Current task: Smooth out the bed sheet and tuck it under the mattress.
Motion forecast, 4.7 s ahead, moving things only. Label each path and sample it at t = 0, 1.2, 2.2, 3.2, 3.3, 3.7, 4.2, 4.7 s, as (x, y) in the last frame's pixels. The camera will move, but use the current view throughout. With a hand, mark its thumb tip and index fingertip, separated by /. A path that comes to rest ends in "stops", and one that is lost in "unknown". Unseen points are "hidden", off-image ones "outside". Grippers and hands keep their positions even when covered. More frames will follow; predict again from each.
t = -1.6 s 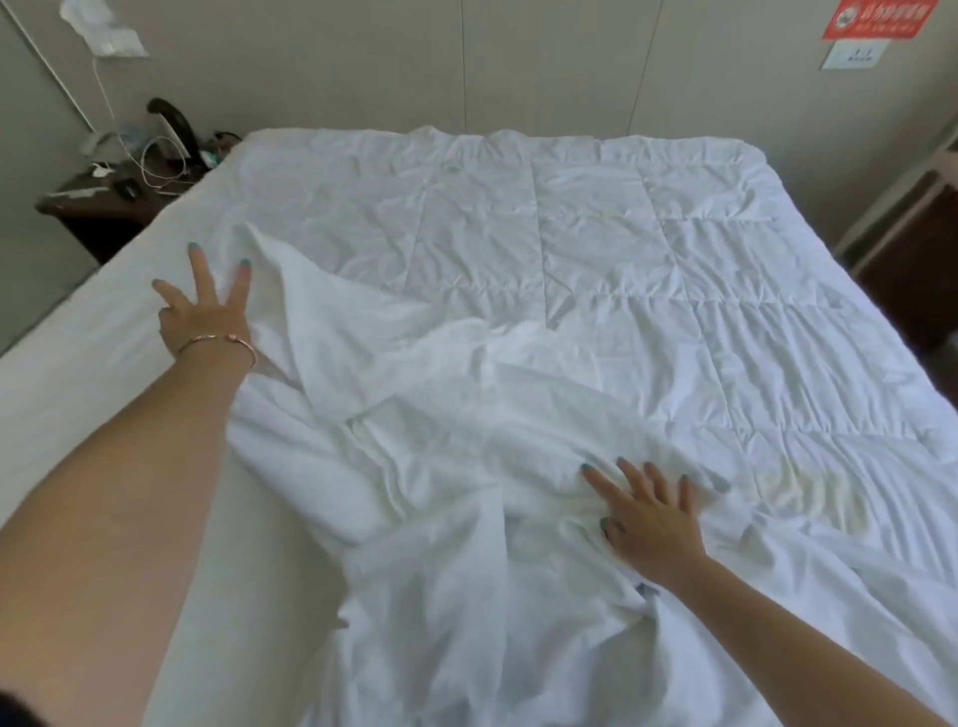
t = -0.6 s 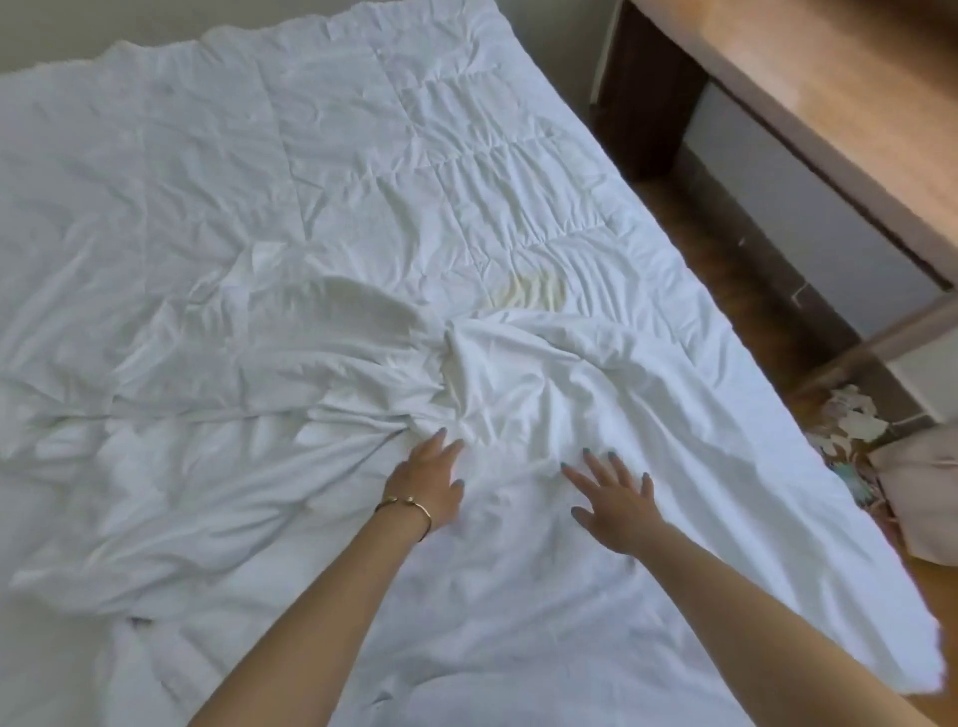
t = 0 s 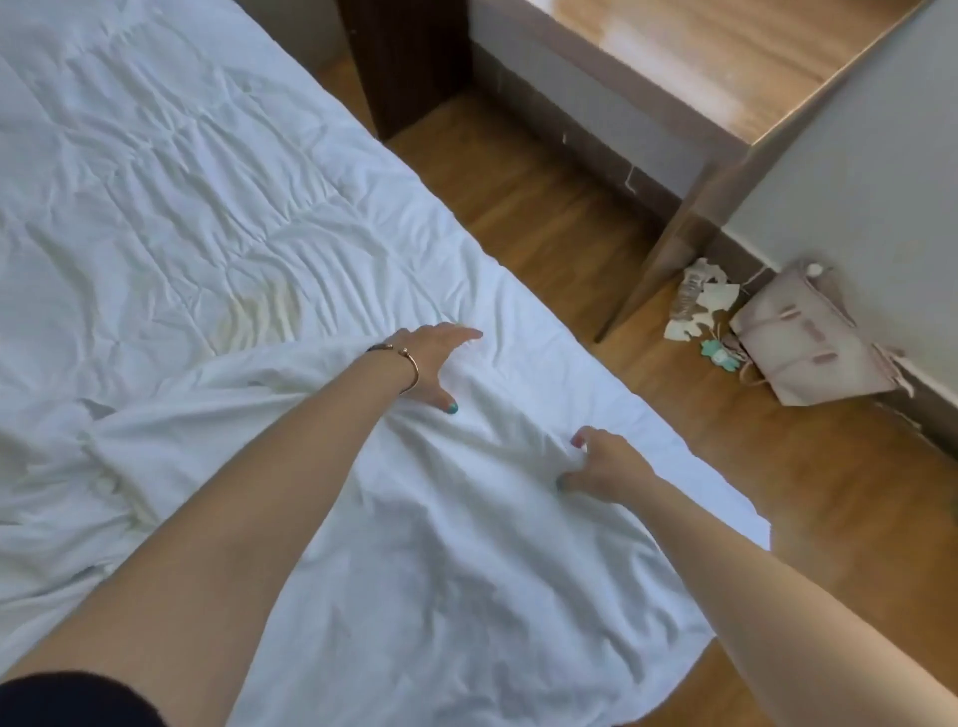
white bed sheet: (404, 540) (535, 471) (206, 669) outside outside outside outside outside
left hand: (454, 409)/(473, 336) (552, 290)/(536, 297) outside outside outside outside outside outside
right hand: (558, 483)/(576, 455) (730, 489)/(726, 499) outside outside outside outside outside outside

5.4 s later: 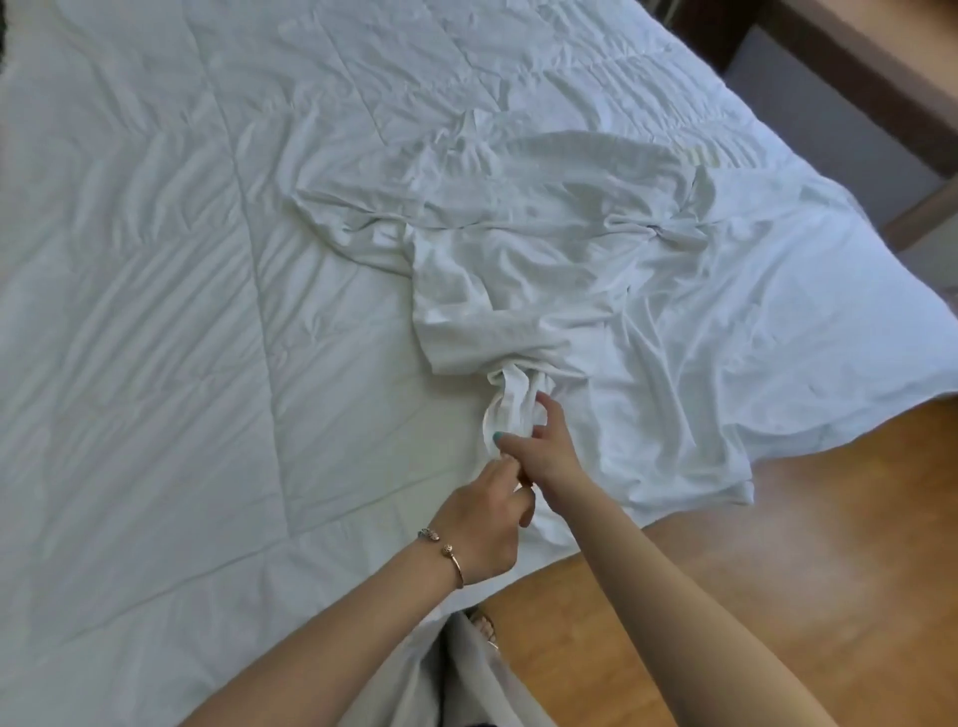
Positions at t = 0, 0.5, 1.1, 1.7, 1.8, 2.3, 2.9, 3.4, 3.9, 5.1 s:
white bed sheet: (614, 300) (594, 287) (615, 272) (595, 279) (590, 278) (567, 301) (524, 320) (525, 322) (368, 344) (327, 411)
left hand: (500, 523)/(515, 520) (487, 332)/(473, 342) (522, 266)/(536, 235) (497, 351)/(515, 343) (457, 350)/(474, 338) (343, 448)/(368, 428) (283, 432)/(292, 444) (245, 353)/(267, 363) (16, 421)/(43, 426) (44, 590)/outside
right hand: (496, 437)/(526, 401) (547, 443)/(535, 397) (586, 264)/(658, 257) (536, 355)/(564, 319) (543, 365)/(568, 323) (450, 350)/(497, 367) (311, 474)/(278, 458) (348, 437)/(324, 388) (2, 509)/(36, 461) (69, 556)/(77, 509)

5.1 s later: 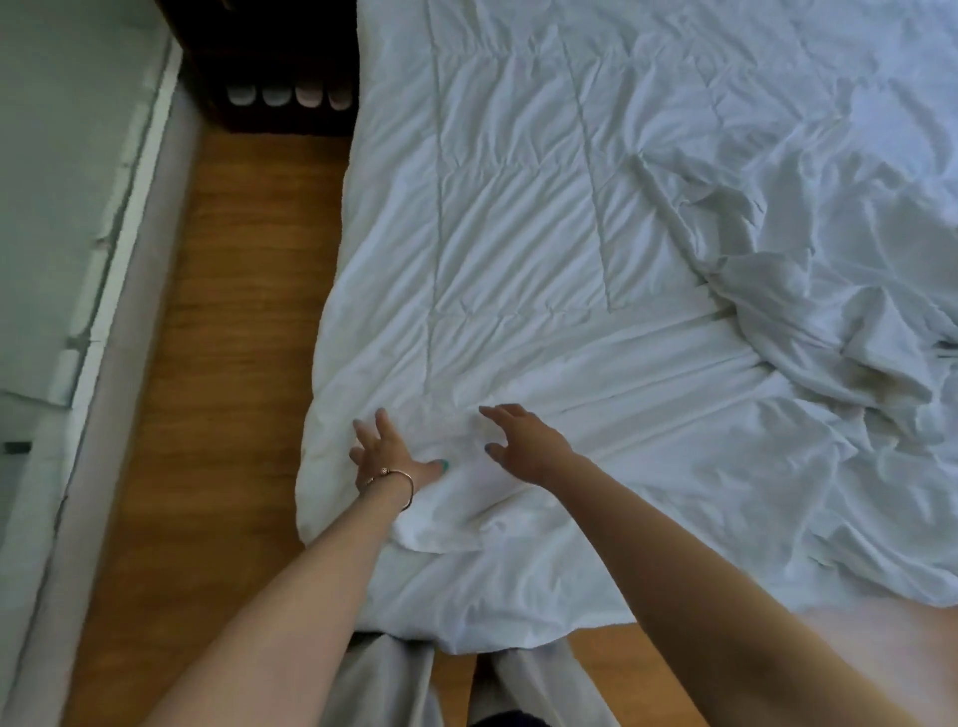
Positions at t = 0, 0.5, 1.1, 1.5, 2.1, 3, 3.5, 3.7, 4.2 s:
white bed sheet: (778, 390) (710, 379) (545, 499) (530, 503) (540, 432) (683, 390) stops
left hand: (446, 465)/(375, 412) (432, 469)/(411, 457) (352, 665)/(266, 702) (319, 632)/(338, 631) (342, 560)/(324, 545) (224, 614)/(234, 608) (270, 371)/(280, 386) (304, 314)/(313, 331) (408, 265)/(410, 284)
right hand: (488, 444)/(482, 404) (530, 375)/(536, 357) (341, 423)/(348, 417) (368, 449)/(370, 437) (358, 491)/(329, 471) (314, 553)/(342, 537) (373, 388)/(419, 396) (370, 377)/(412, 390) (430, 331)/(467, 347)

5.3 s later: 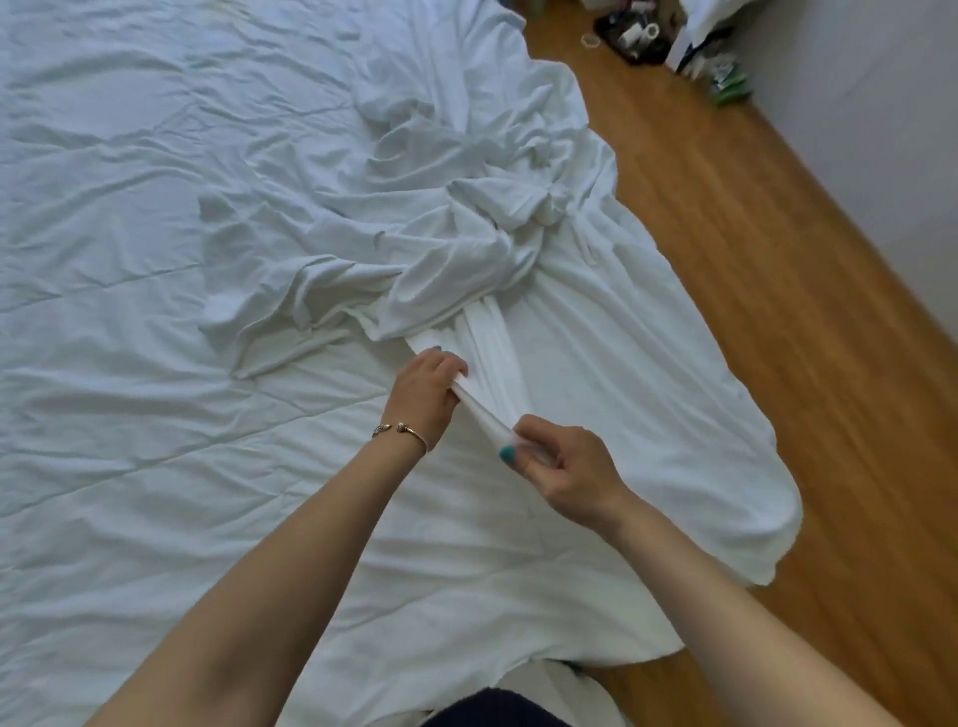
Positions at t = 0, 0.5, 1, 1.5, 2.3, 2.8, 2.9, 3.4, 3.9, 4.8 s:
white bed sheet: (486, 255) (451, 280) (449, 266) (427, 333) (433, 316) (373, 274) (372, 274) (355, 283) (365, 290) (328, 326)
left hand: (450, 384)/(455, 378) (456, 499)/(443, 493) (370, 383)/(384, 378) (378, 535)/(392, 510) (339, 387)/(360, 365) outside outside (246, 410)/(262, 341) (304, 464)/(325, 454) (216, 642)/(247, 585)
right hand: (502, 447)/(530, 463) (438, 518)/(429, 465) (429, 492)/(424, 508) (376, 563)/(358, 495) (436, 549)/(399, 552) (331, 505)/(326, 507) (314, 498)/(323, 494) (301, 491)/(314, 478) (376, 502)/(342, 491) (213, 638)/(201, 585)

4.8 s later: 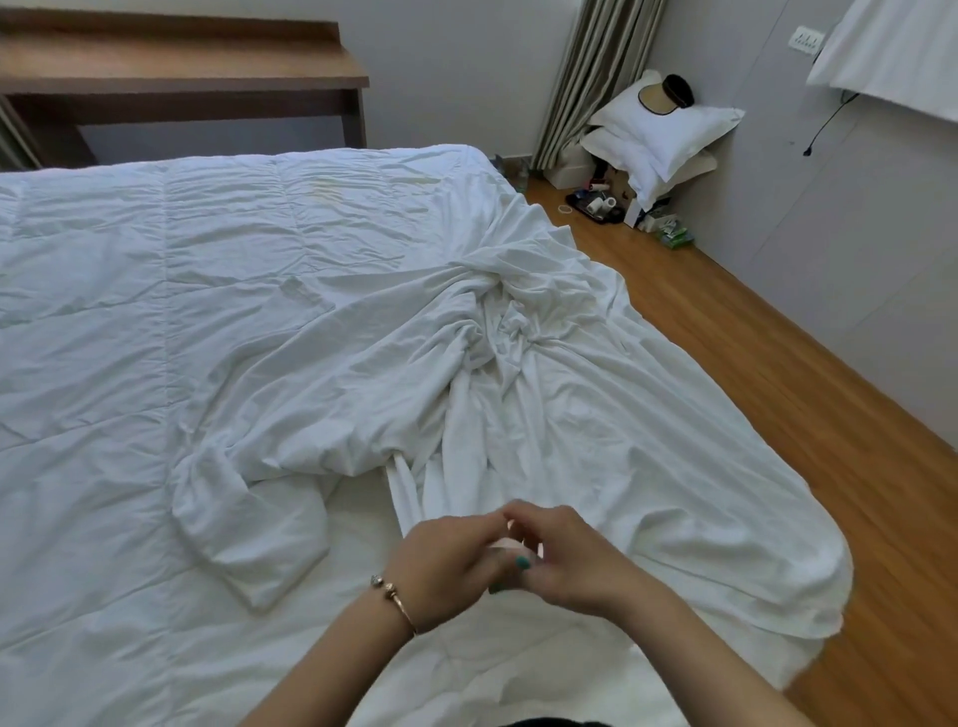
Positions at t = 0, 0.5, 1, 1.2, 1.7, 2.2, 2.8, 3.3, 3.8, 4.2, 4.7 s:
white bed sheet: (501, 382) (521, 400) (618, 464) (645, 475) (755, 599) (639, 555) (385, 558) (372, 539) (422, 580) (451, 525) (437, 513)
left hand: (521, 565)/(500, 551) (406, 473)/(423, 454) (606, 643)/(616, 632) (526, 604)/(546, 581) outside outside/(444, 699) (130, 608)/(177, 585) (118, 576)/(155, 550) (86, 549)/(122, 541) (261, 692)/(268, 664) (265, 679)/(253, 612)
right hand: (490, 587)/(479, 544) (612, 507)/(634, 515) (641, 642)/(628, 648) (734, 622)/(726, 632) outside (701, 686)/(687, 701) (482, 593)/(525, 530) (232, 720)/outside (469, 537)/(507, 535) (391, 663)/(357, 610) (392, 599)/(421, 604)

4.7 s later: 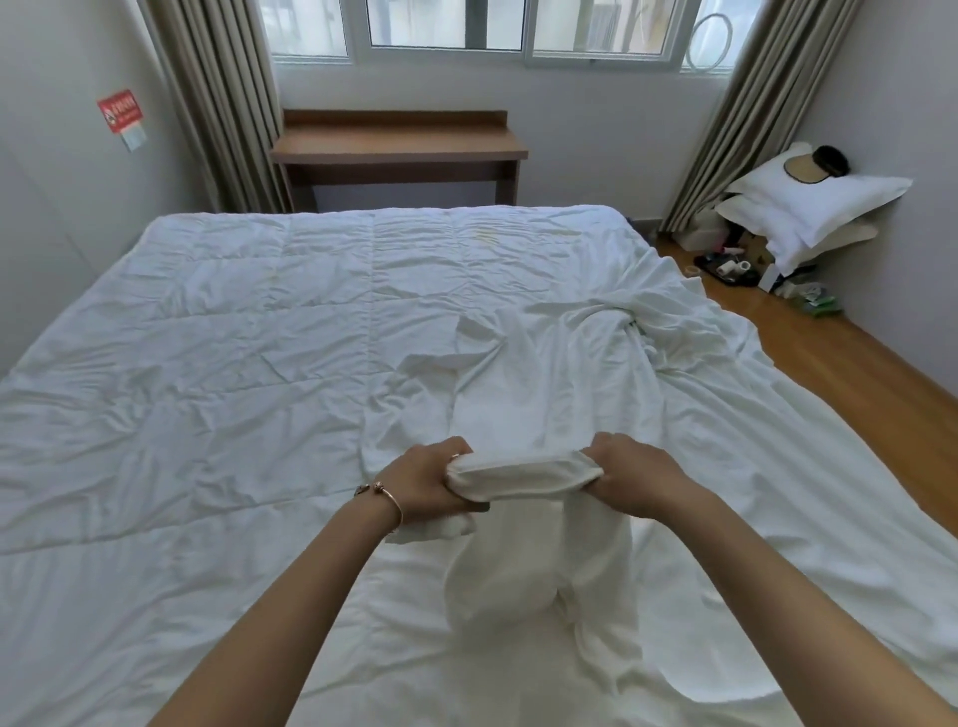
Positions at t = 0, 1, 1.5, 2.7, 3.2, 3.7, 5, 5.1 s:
white bed sheet: (606, 420) (594, 377) (610, 393) (601, 385) (592, 357) (603, 352) (617, 384) (617, 384)
left hand: (483, 502)/(476, 464) (490, 435)/(484, 367) (503, 442)/(531, 412) (525, 292)/(520, 299) (486, 351)/(472, 338) (526, 353)/(508, 324) (628, 526)/(610, 513) (653, 503)/(635, 485)
right hand: (569, 471)/(586, 483) (521, 478)/(523, 423) (564, 445)/(578, 441) (595, 426)/(621, 402) (575, 317)/(575, 314) (552, 350)/(557, 316) (718, 540)/(731, 522) (725, 503)/(736, 490)

